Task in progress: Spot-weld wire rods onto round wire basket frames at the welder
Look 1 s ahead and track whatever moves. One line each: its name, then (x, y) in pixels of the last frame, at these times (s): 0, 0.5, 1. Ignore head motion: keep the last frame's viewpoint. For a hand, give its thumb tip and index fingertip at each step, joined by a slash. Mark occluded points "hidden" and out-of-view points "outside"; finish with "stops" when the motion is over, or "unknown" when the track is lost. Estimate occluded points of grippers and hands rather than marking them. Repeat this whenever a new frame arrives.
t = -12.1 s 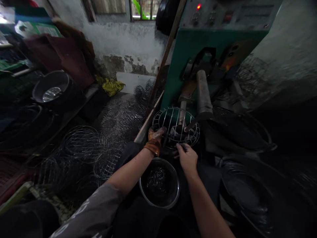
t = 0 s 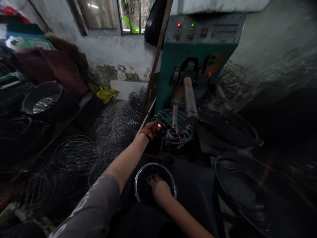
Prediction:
left hand: (153, 116)/(155, 118) (159, 126)/(154, 124) (161, 129)/(156, 129)
right hand: (153, 187)/(147, 185) (174, 153)/(174, 154) (176, 147)/(178, 149)

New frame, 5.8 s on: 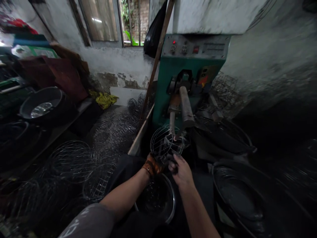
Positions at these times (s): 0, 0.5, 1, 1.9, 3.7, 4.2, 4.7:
round wire basket frame: (168, 143) (170, 142) (170, 143) (171, 146) (174, 146) stops
left hand: (164, 158)/(164, 161) (157, 153)/(158, 154) unknown
right hand: (172, 154)/(175, 156) (182, 146)/(185, 150) unknown

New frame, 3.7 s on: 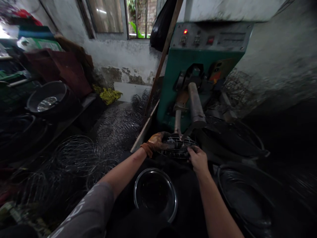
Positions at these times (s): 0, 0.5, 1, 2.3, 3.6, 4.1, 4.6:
left hand: (173, 148)/(170, 137) (167, 151)/(165, 135) (169, 149)/(168, 136) (169, 148)/(168, 135) (170, 146)/(166, 134) (169, 142)/(166, 131) (168, 137)/(170, 127)
right hand: (186, 145)/(187, 149) (187, 149)/(190, 153) (189, 146)/(191, 151) (181, 145)/(180, 146) (193, 164)/(192, 164) stops

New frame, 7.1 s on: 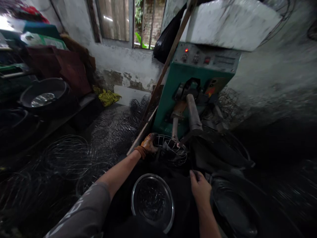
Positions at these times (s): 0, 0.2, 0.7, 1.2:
left hand: (159, 149)/(158, 136) (160, 151)/(160, 139) (162, 151)/(161, 139) (164, 151)/(164, 138)

